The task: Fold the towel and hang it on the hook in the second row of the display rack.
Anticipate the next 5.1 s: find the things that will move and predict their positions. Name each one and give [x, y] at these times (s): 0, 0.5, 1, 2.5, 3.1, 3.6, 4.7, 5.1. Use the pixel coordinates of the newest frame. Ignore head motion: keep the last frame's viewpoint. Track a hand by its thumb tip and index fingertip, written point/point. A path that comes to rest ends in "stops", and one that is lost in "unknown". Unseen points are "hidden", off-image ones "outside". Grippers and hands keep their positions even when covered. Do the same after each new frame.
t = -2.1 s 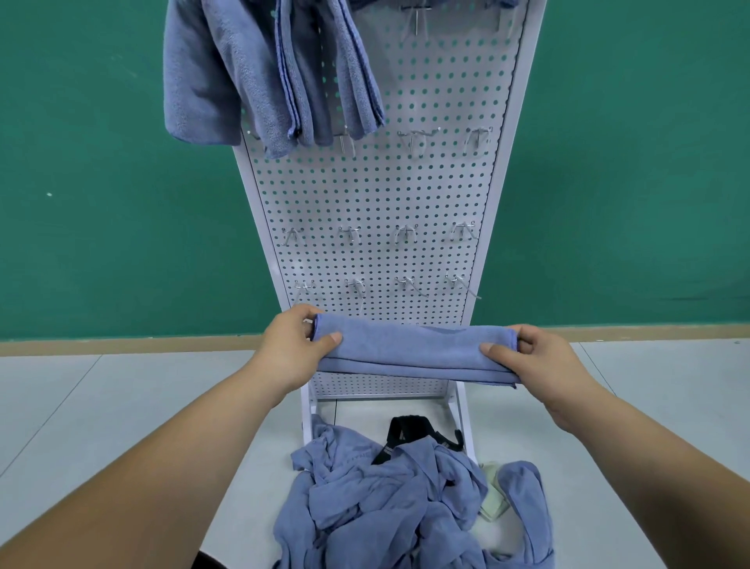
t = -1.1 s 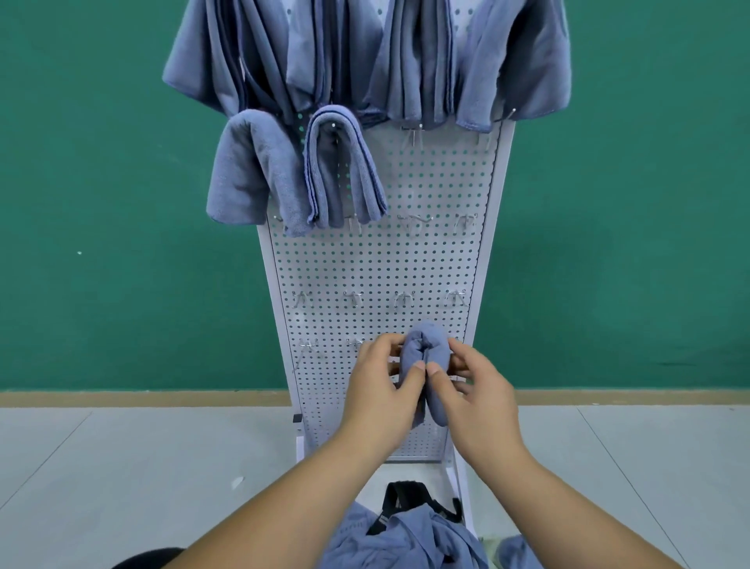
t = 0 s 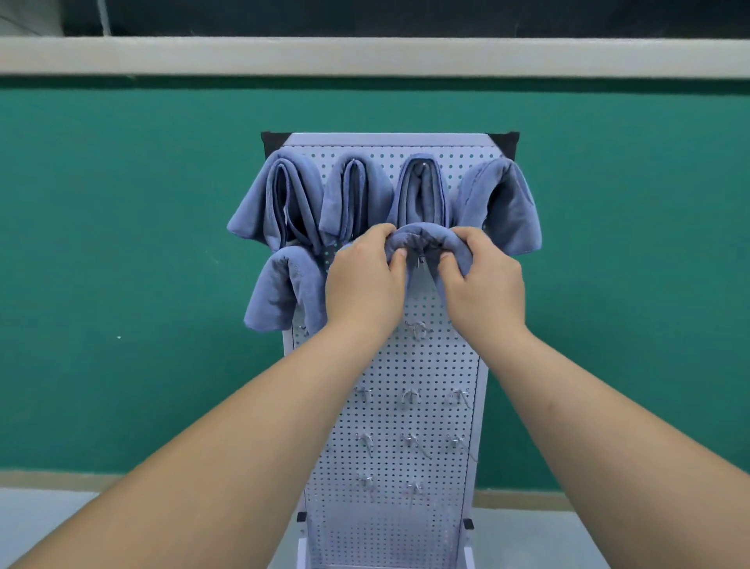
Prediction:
blue towel: [427, 244] [428, 256] [425, 266] [419, 329] stops
left hand: [397, 246]/[394, 231] [404, 253]/[401, 253] [408, 271]/[407, 266] outside/[392, 547] outside outside [398, 518]/[390, 515] [402, 510]/[400, 520]
right hand: [451, 253]/[445, 240] [454, 261]/[447, 254] [448, 273]/[440, 275] outside/[444, 537] outside outside [449, 515]/[447, 520] [438, 519]/[441, 515]

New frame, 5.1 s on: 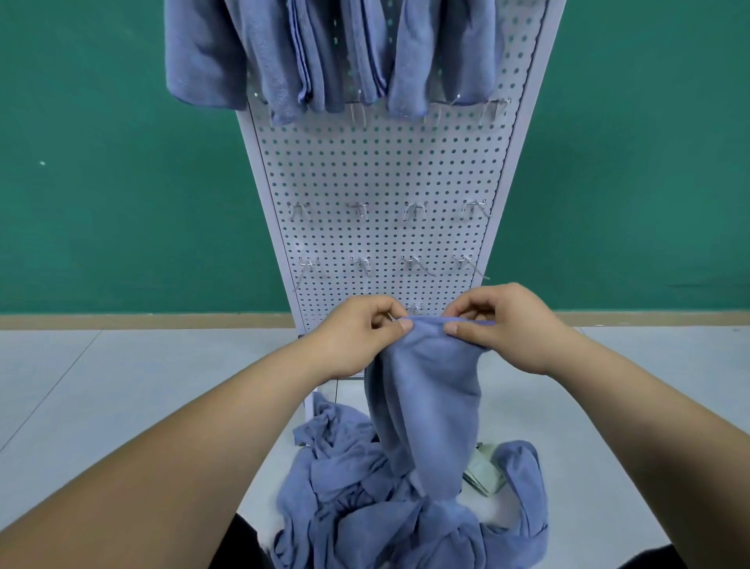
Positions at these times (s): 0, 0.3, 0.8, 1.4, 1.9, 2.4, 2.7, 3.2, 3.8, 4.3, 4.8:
blue towel: [427, 397] [415, 373] [437, 378] [430, 390] [431, 403] [424, 388] [406, 391] [449, 403] [438, 398] [431, 397] [424, 358]
left hand: [408, 322]/[405, 330] [410, 324]/[405, 327] [391, 371]/[386, 365] [428, 351]/[421, 355] [385, 383]/[371, 372] [411, 337]/[410, 331] [412, 327]/[408, 308] [423, 318]/[419, 311] [441, 353]/[434, 337] [399, 325]/[401, 321] [339, 306]/[342, 303]
right hand: [447, 328]/[451, 324] [448, 328]/[455, 325] [470, 304]/[475, 305] [444, 356]/[433, 324] [486, 342]/[494, 347] [459, 349]/[452, 341] [445, 341]/[432, 332] [432, 332]/[442, 319] [436, 345]/[449, 348] [452, 367]/[456, 344] [512, 343]/[523, 343]

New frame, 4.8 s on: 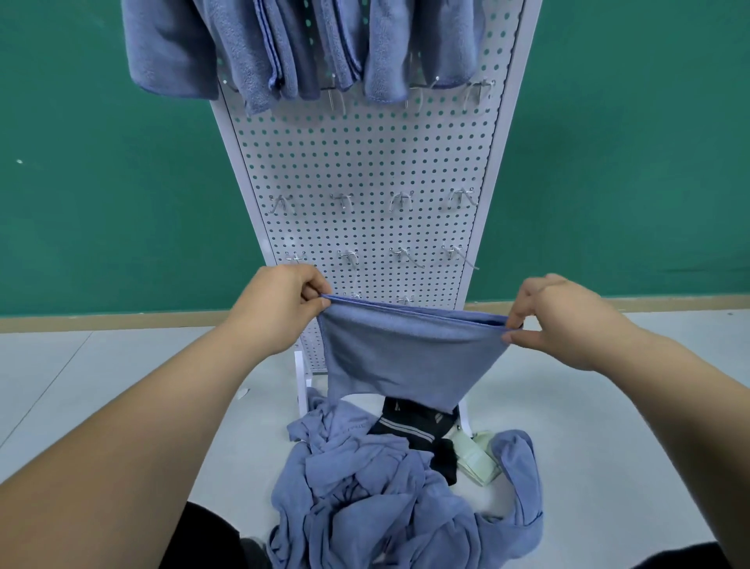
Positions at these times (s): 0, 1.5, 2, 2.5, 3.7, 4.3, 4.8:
blue towel: [408, 352] [432, 378] [421, 378] [423, 383] [428, 384] [398, 329] [421, 308]
left hand: [324, 301]/[326, 297] [372, 296]/[368, 301] [418, 320]/[413, 318] [401, 320]/[414, 309] [411, 315]/[404, 315] [323, 249]/[329, 258] [315, 261]/[309, 268]
right hand: [501, 334]/[512, 333] [474, 281]/[476, 287] [430, 315]/[427, 310] [429, 318]/[425, 306] [421, 318]/[421, 306] [470, 379]/[476, 365] [506, 278]/[527, 257]

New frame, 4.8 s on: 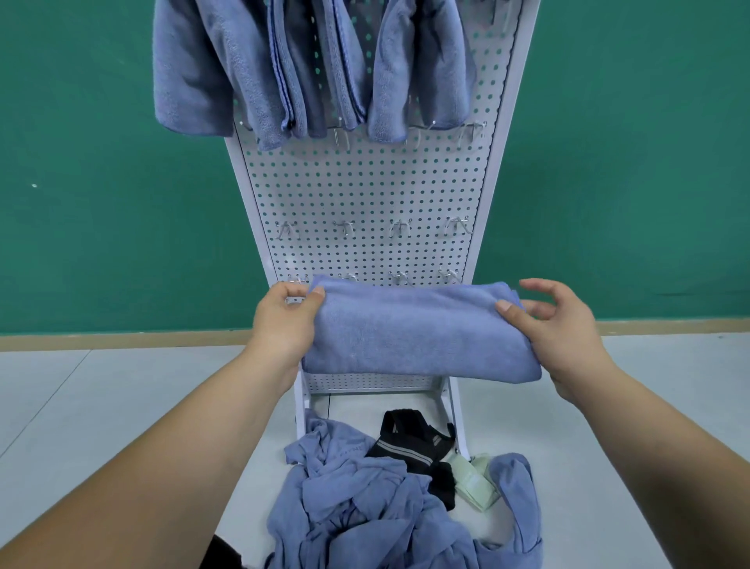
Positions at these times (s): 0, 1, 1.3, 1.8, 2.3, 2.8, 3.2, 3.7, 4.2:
blue towel: [420, 331] [424, 327] [424, 330] [430, 301] [452, 269] [551, 45] outside outside [511, 30]
left hand: [318, 285]/[312, 291] [347, 312]/[338, 316] [348, 311]/[339, 309] [421, 333]/[412, 313] [440, 256]/[443, 233] [542, 38]/outside outside outside [498, 14]/[489, 11]
right hand: [500, 302]/[520, 283] [503, 325]/[502, 328] [498, 320]/[506, 320] [433, 329]/[446, 312] [461, 269]/[478, 244] [582, 21]/outside outside outside/[580, 4] [545, 19]/[554, 48]

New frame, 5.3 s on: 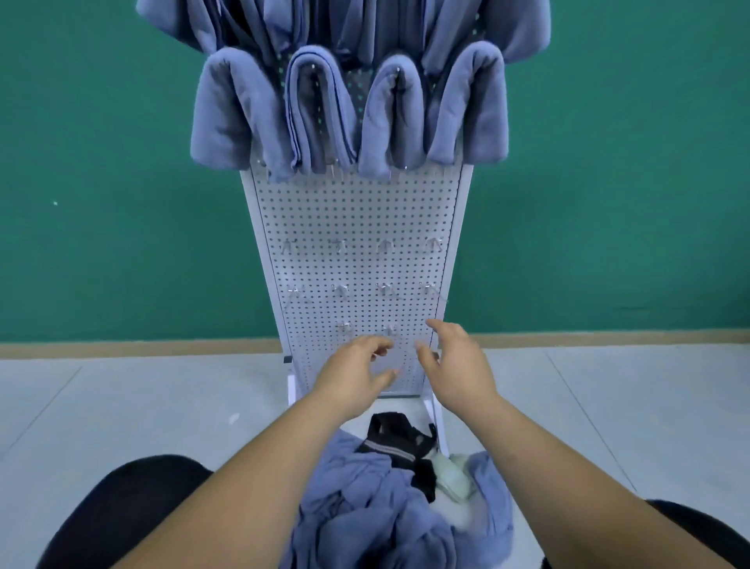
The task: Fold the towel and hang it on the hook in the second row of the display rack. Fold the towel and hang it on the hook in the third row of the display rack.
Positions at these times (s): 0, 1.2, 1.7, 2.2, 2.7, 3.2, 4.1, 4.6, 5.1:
blue towel: [495, 507] [489, 502] [473, 481] [459, 413] [423, 410] [369, 413] [359, 392] [378, 389] [382, 378]
left hand: [399, 370]/[392, 343] [429, 516]/[430, 485] [453, 474]/[453, 452] [450, 373]/[466, 350] [409, 354]/[402, 353] [394, 336]/[390, 344] [377, 333]/[372, 332] [385, 321]/[390, 313] [372, 318]/[370, 321]
right hand: [420, 339]/[429, 317] [470, 534]/[482, 517] [483, 470]/[478, 465] [476, 393]/[474, 377] [466, 382]/[447, 367] [393, 355]/[398, 345] [396, 326]/[396, 324] [388, 332]/[395, 310] [406, 333]/[402, 329]

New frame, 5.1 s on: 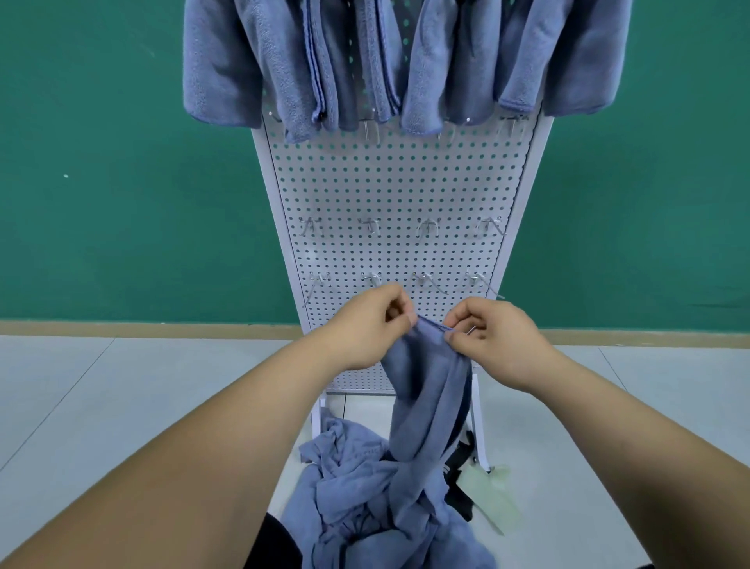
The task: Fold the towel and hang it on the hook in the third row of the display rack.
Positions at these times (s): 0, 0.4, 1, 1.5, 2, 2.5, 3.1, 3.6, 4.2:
blue towel: [428, 405] [409, 398] [467, 406] [444, 395] [475, 410] [450, 386] [431, 386] [446, 394] [424, 397]
left hand: [411, 317]/[409, 321] [409, 305]/[407, 310] [442, 342]/[448, 323] [380, 315]/[378, 325] [446, 353]/[448, 346] [412, 326]/[409, 334] [445, 341]/[445, 327] [440, 344]/[440, 330] [433, 319]/[428, 311]
right hand: [453, 337]/[450, 333] [449, 370]/[455, 359] [450, 347]/[456, 348] [498, 365]/[505, 363] [451, 351]/[458, 355] [477, 331]/[487, 323] [459, 352]/[452, 312] [458, 314]/[472, 322] [447, 324]/[451, 323]

